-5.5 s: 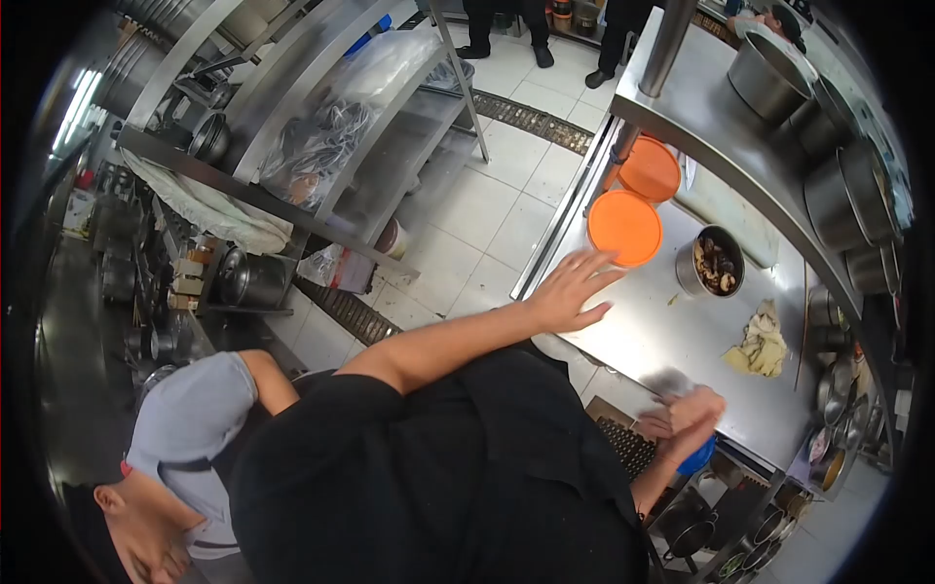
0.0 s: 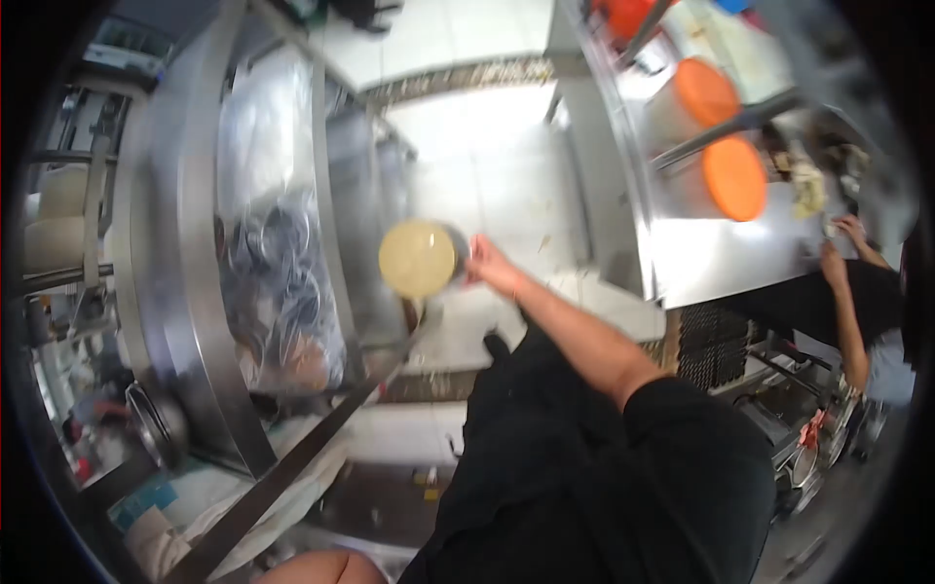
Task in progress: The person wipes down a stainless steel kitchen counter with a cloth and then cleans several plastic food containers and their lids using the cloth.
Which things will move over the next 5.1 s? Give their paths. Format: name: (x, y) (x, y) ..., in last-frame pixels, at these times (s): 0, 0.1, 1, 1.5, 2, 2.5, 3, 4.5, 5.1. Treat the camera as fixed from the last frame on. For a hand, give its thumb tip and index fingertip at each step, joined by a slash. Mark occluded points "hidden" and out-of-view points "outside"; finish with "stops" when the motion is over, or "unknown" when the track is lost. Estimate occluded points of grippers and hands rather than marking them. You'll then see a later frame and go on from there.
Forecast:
peach cleaning cloth: hidden hidden outside outside (752, 382) (839, 325) (826, 236) (773, 292) (792, 312)
jar with olive-green lid: hidden (448, 272) (733, 363) (786, 293) (820, 245) (820, 245) (805, 225) (690, 293) (664, 268)
clear lidded plastic container: hidden (484, 281) (688, 376) (751, 310) (787, 248) stops

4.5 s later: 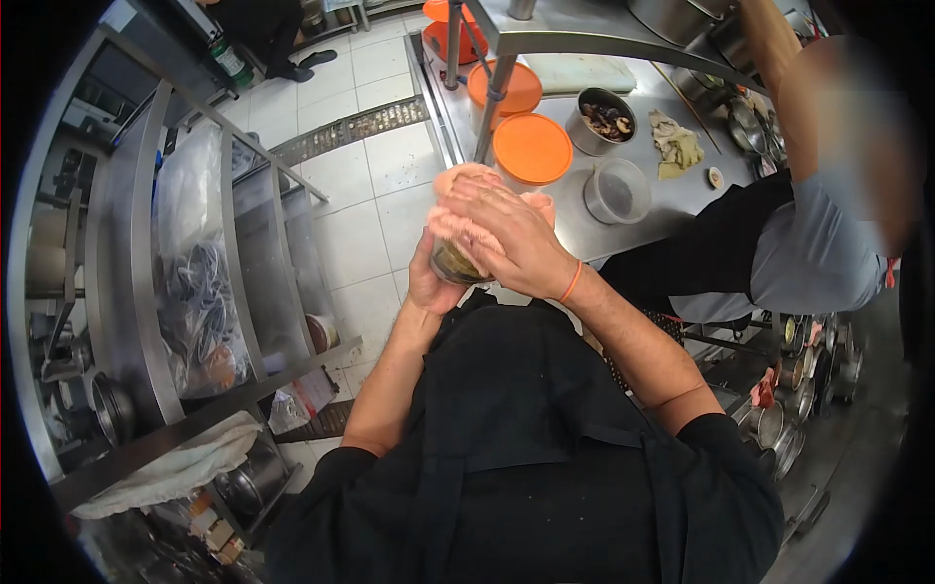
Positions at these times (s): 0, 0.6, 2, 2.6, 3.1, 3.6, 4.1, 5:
peach cleaning cloth: (479, 209) (537, 226) (460, 237) (498, 152) (466, 198) (502, 164) (525, 160) (576, 125)
jar with olive-green lid: (460, 248) (423, 231) (408, 189) (434, 201) (411, 173) (468, 234) (443, 154) (508, 166)
left hand: (420, 224)/(467, 208) (359, 246)/(412, 209) (457, 227)/(353, 202) (384, 193)/(423, 177) (376, 193)/(416, 151) (406, 235)/(448, 186) (418, 169)/(438, 132) (448, 149)/(508, 139)
right hand: (463, 240)/(445, 209) (535, 227)/(522, 225) (474, 155)/(441, 161) (476, 177)/(481, 138) (450, 242)/(462, 185) (461, 136)/(436, 148) (476, 182)/(501, 126) (587, 142)/(558, 119)

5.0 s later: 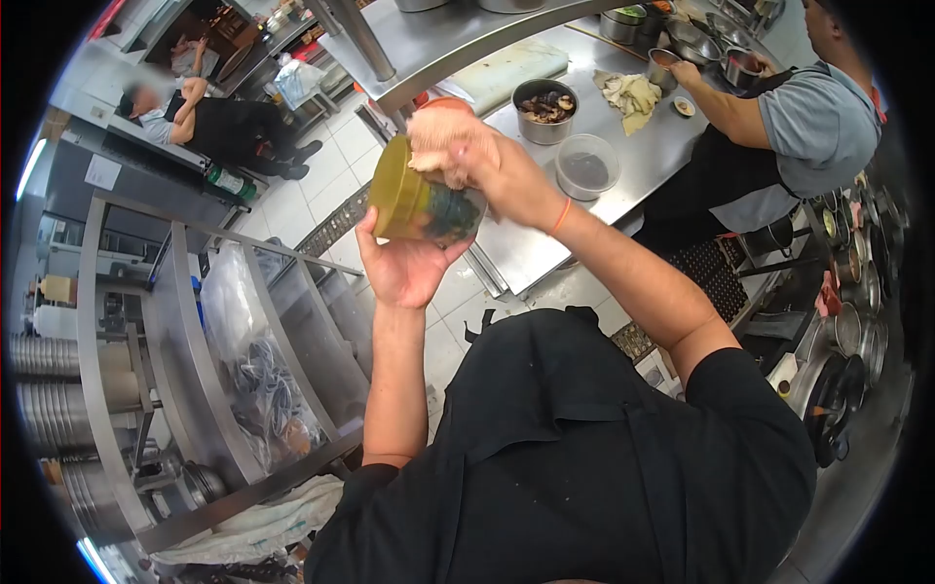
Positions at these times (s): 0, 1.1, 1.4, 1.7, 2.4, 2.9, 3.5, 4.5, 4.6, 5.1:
peach cleaning cloth: (446, 143) (520, 206) (613, 214) (653, 222) (564, 168) (541, 221) (580, 255) (593, 246) (600, 249) (604, 204)
jar with olive-green lid: (424, 199) (544, 278) (500, 161) (470, 146) stops
clear lidded plastic container: (586, 165) (586, 165) (586, 165) (586, 165) (581, 171) (559, 214) (550, 256) (556, 230) (557, 255) (558, 200)
left hand: (367, 210)/(421, 177) (522, 288)/(526, 245) (477, 169)/(484, 163) (462, 152)/(441, 157) (501, 237)/(495, 232) (518, 222)/(523, 230) (538, 229)/(537, 232) (538, 232)/(519, 234) (549, 234)/(530, 216) (536, 178)/(529, 171)
right hand: (452, 153)/(437, 145) (516, 210)/(501, 209) (613, 179)/(606, 174) (657, 184)/(648, 180) (557, 192)/(556, 173) (541, 229)/(551, 214) (541, 237)/(538, 218) (591, 232)/(593, 224) (594, 242)/(590, 227) (606, 189)/(612, 177)

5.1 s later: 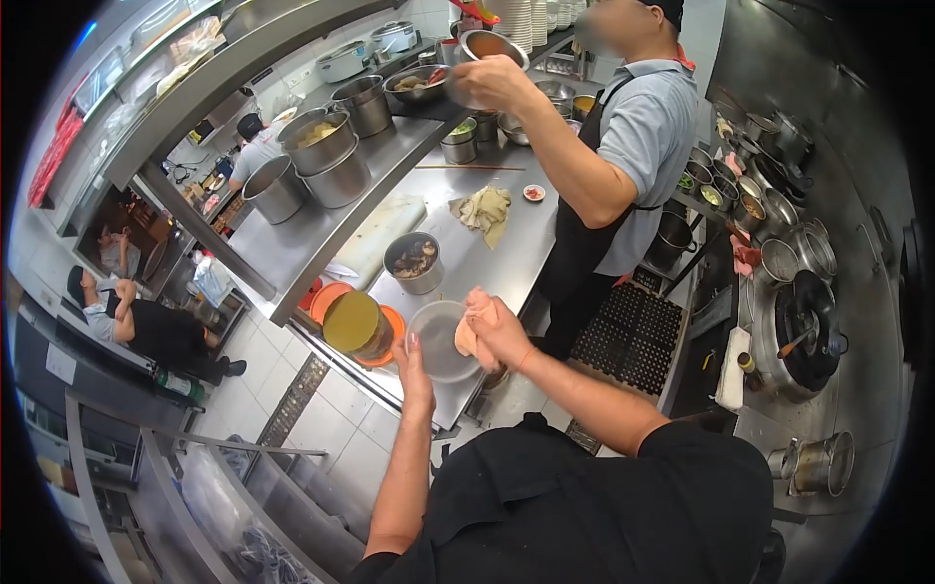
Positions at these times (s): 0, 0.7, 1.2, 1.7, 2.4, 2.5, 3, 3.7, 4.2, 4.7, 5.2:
peach cleaning cloth: (475, 330) (484, 321) (445, 344) (460, 306) (438, 272) (436, 266) (461, 258) (435, 309) (432, 298) (446, 272) (478, 393)
clear lidded plastic container: (443, 342) (446, 328) (440, 326) (424, 314) (447, 343) (437, 333) (410, 273) (408, 336) (380, 284) (400, 296) (426, 339)
left hand: (410, 336)/(409, 329) (420, 330)/(406, 311) (402, 324)/(396, 313) (410, 322)/(427, 304) (414, 336)/(431, 320) (404, 327)/(419, 312) (397, 301)/(388, 279) (359, 329)/(381, 310) (357, 305)/(382, 279) (355, 320)/(381, 291) (372, 347)/(396, 324)
right hand: (470, 318)/(473, 305) (479, 308)/(485, 288) (454, 378)/(442, 360) (459, 343)/(471, 294) (438, 259)/(418, 274) (451, 256)/(430, 258) (431, 276)/(448, 229) (414, 283)/(404, 289) (418, 343)/(430, 298) (462, 242)/(414, 242) (433, 327)/(408, 326)

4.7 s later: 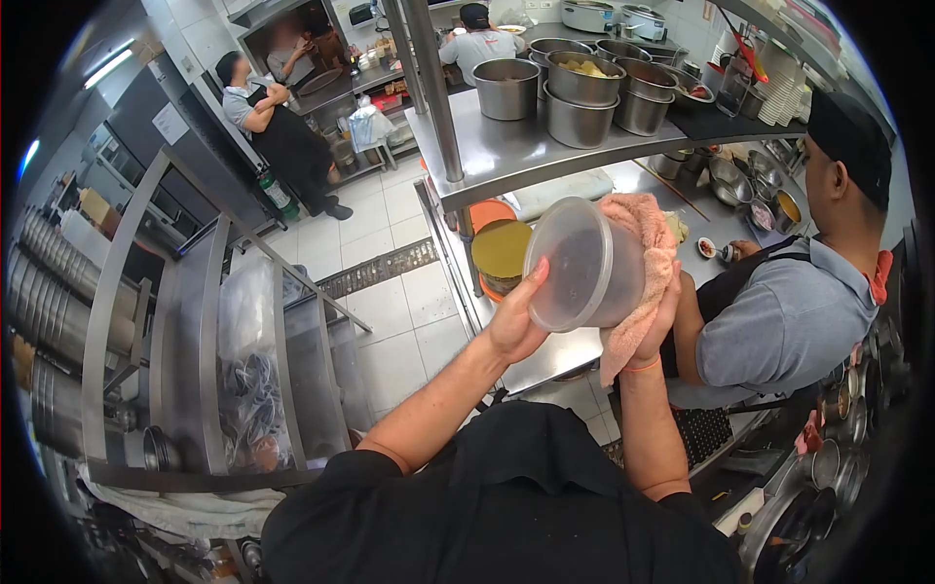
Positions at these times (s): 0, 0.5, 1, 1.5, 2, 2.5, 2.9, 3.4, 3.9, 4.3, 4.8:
peach cleaning cloth: (646, 277) (586, 394) (585, 324) (487, 433) (361, 547) (287, 552) outside (256, 579) outside (361, 564) (600, 392)
clear lidded plastic container: (584, 264) (572, 315) (535, 359) (436, 431) (365, 554) (270, 543) outside outside (262, 579) (318, 537) (483, 419)
left hand: (541, 260)/(575, 250) (529, 290)/(557, 284) (506, 349)/(531, 331) (419, 436)/(438, 410) (336, 542)/(362, 531) (265, 563)/(263, 537) outside/(275, 562) (256, 583)/(265, 567) outside/(260, 581) (308, 554)/(324, 529) (456, 431)/(469, 408)
right hand: (678, 264)/(635, 231) (592, 311)/(568, 293) (601, 284)/(576, 283) (473, 470)/(484, 440) (333, 536)/(331, 522) (280, 566)/(284, 541) outside outside/(254, 577) outside (353, 554)/(338, 535) (608, 359)/(585, 361)

